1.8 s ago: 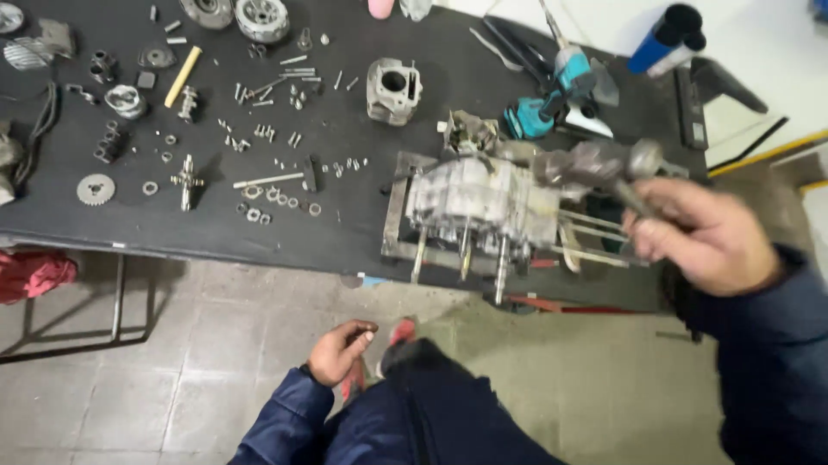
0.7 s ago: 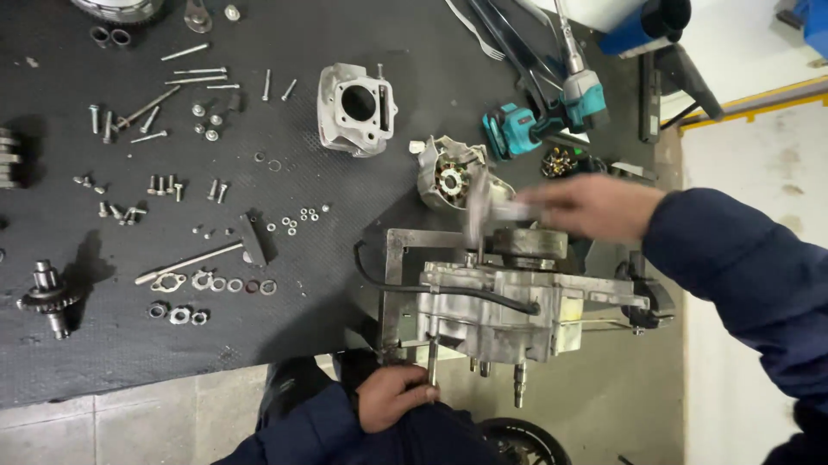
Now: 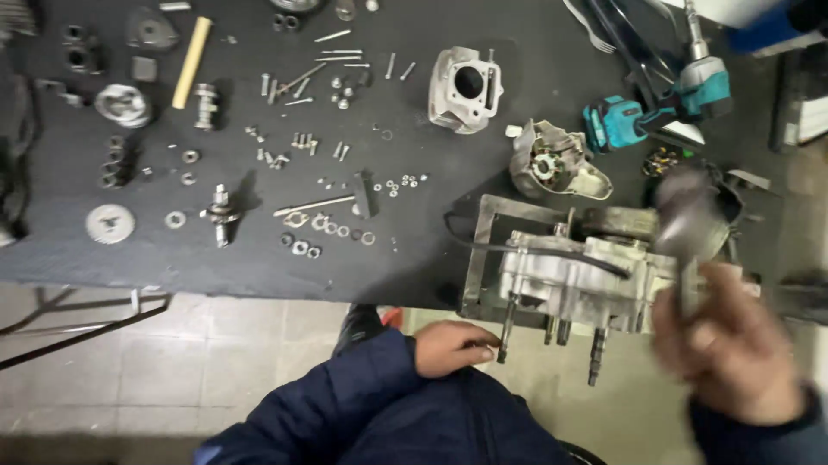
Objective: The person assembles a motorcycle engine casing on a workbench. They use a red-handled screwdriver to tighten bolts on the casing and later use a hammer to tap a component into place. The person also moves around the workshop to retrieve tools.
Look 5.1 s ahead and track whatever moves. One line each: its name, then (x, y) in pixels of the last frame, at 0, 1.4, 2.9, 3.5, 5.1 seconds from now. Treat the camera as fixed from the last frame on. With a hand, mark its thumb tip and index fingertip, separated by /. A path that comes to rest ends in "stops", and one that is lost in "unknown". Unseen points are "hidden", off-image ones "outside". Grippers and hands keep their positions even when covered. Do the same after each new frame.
metal hammer: (686, 245) (490, 296) stops
left hand: (487, 357)/(497, 346) (468, 253)/(467, 248) (403, 203)/(403, 190) (159, 81)/(150, 61) (375, 261)/(383, 251)
right hand: (703, 338)/(681, 257) (573, 366)/(577, 375) (607, 365)/(594, 368) (630, 371)/(602, 366) (614, 328)/(618, 321)

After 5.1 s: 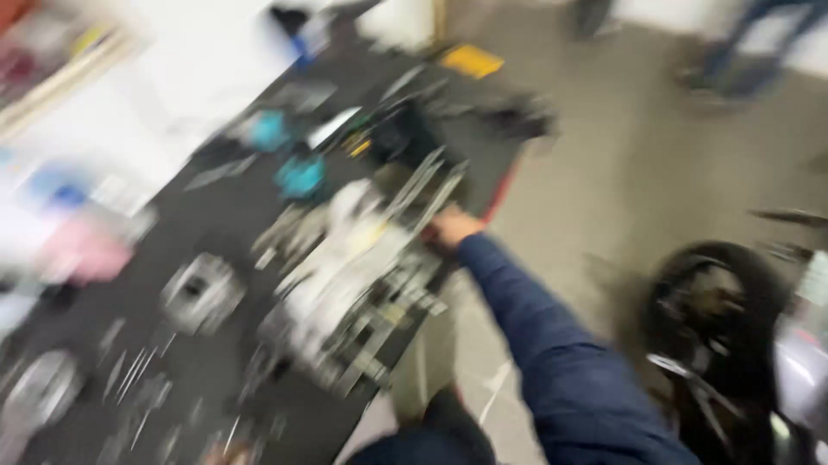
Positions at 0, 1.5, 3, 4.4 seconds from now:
red T-handle wrench: hidden (419, 425) (434, 331) (418, 339)
left hand: outside/(255, 457) (389, 428)/(397, 404) (368, 346)/(330, 281) (329, 290)/(334, 288)
right hand: (434, 240)/(432, 233) (425, 445)/(421, 410) (417, 326)/(402, 328) (413, 348)/(415, 330)

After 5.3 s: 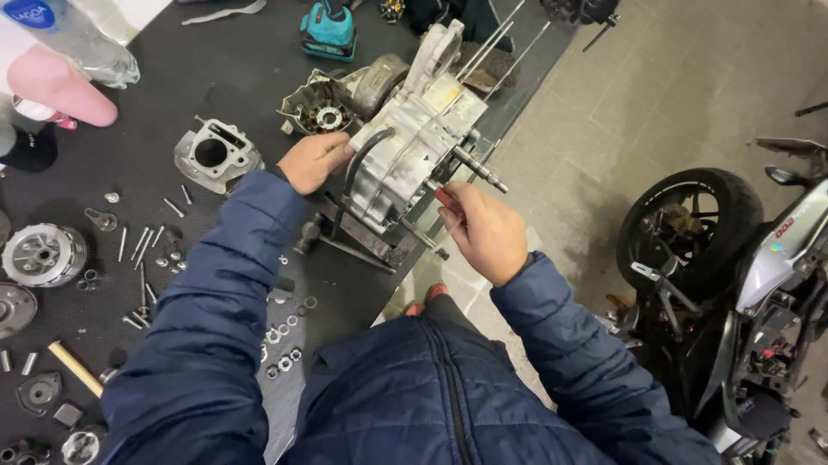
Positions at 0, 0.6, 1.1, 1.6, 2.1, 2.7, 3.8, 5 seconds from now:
red T-handle wrench: (450, 203) (467, 201) (455, 206) (462, 204) (472, 208) (498, 217) (356, 272) (356, 272)
left hand: (353, 148)/(345, 163) (353, 149)/(353, 157) (351, 154)/(355, 154) (348, 151)/(350, 159) (353, 147)/(352, 160) (353, 151)/(354, 155) (353, 146)/(356, 146) (345, 136)/(343, 123)
right hand: (444, 212)/(452, 189) (452, 191)/(442, 197) (439, 209)/(445, 192) (443, 202)/(447, 191) (459, 187)/(443, 201) (482, 213)/(467, 212) (439, 208)/(457, 189) (437, 194)/(448, 183)

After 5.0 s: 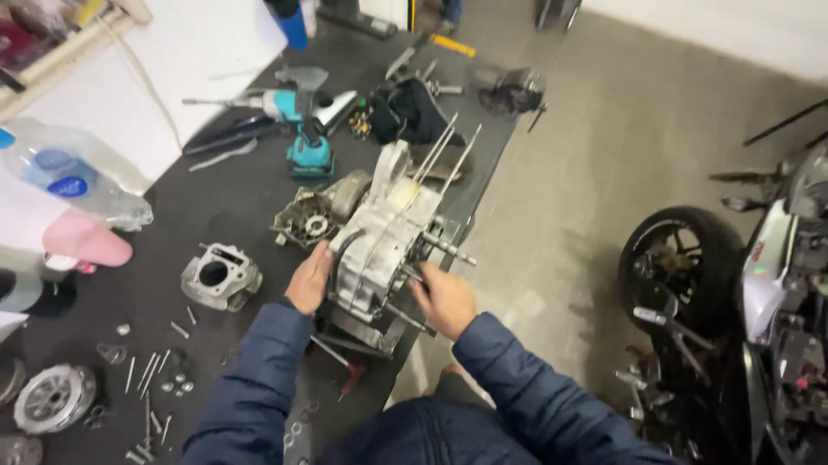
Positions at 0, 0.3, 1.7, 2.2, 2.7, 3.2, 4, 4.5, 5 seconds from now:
red T-handle wrench: (347, 369) (347, 369) (347, 369) (347, 369) (344, 401) (445, 312) (432, 283) stops
left hand: (327, 258)/(325, 247) (329, 258)/(327, 248) (322, 266)/(325, 261) (332, 379)/(332, 360) (327, 399)/(338, 381) (328, 278)/(336, 258) (335, 262)/(338, 256) (335, 260)/(339, 256) (338, 264)/(338, 274)
right hand: (412, 288)/(421, 276) (413, 284)/(419, 289) (415, 276)/(417, 296) (499, 305)/(487, 328) (460, 365)/(450, 360) (449, 325)/(439, 313) (434, 294)/(434, 281) (440, 275)/(430, 296) (434, 285)/(423, 295)

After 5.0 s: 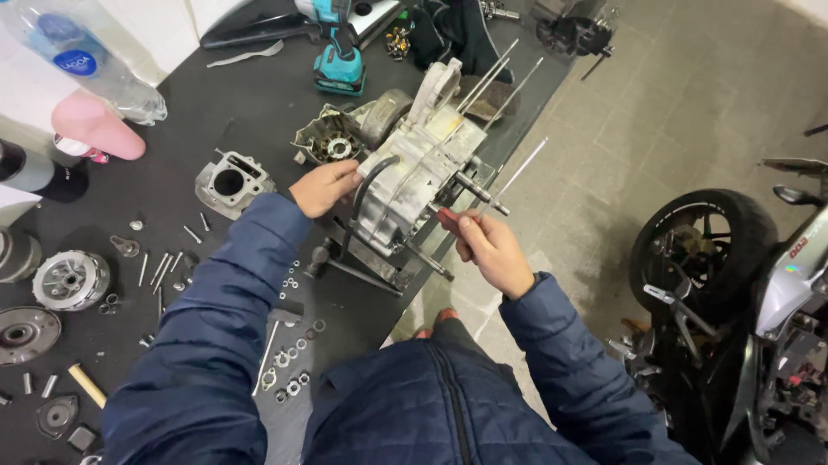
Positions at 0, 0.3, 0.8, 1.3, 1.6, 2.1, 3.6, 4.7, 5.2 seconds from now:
right hand: (462, 221)/(446, 229) (459, 225)/(453, 221) (448, 228)/(453, 212) (461, 212)/(451, 217) (459, 214)/(449, 221) (447, 226)/(449, 214) (460, 214)/(447, 223) (455, 218)/(445, 221) (458, 233)/(456, 217)

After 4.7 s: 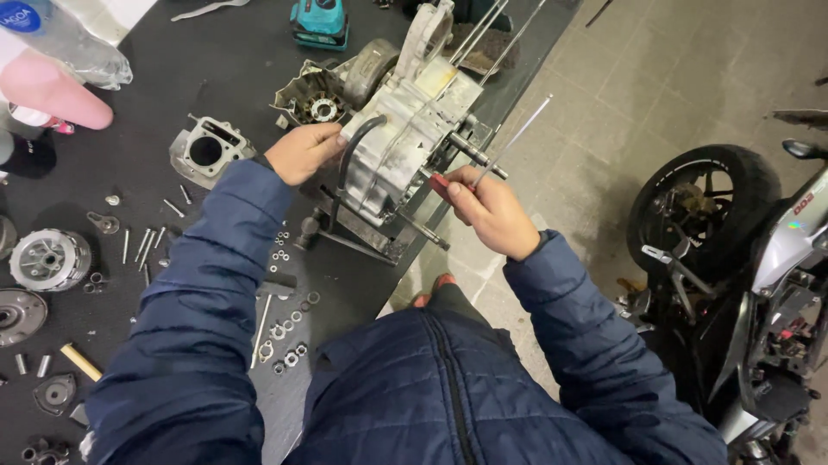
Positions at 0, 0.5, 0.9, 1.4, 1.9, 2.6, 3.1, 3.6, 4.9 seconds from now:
red T-handle wrench: (464, 189) (470, 209) (448, 262) (372, 297) (292, 282) (309, 264) (440, 282) (460, 195) (459, 196)
left hand: (345, 139)/(340, 156) (341, 140)/(335, 158) (335, 143)/(335, 155) (343, 279)/(364, 287) (263, 253)/(294, 271) (287, 235)/(316, 252) (435, 291)/(455, 249) (341, 138)/(341, 145) (344, 148)/(350, 154)
right hand: (453, 186)/(443, 191) (457, 202)/(454, 186) (444, 238)/(446, 240) (387, 320)/(385, 284) (434, 186)/(429, 204) (432, 196)/(443, 192) (420, 304)/(416, 286) (442, 200)/(445, 187) (440, 200)/(442, 182)

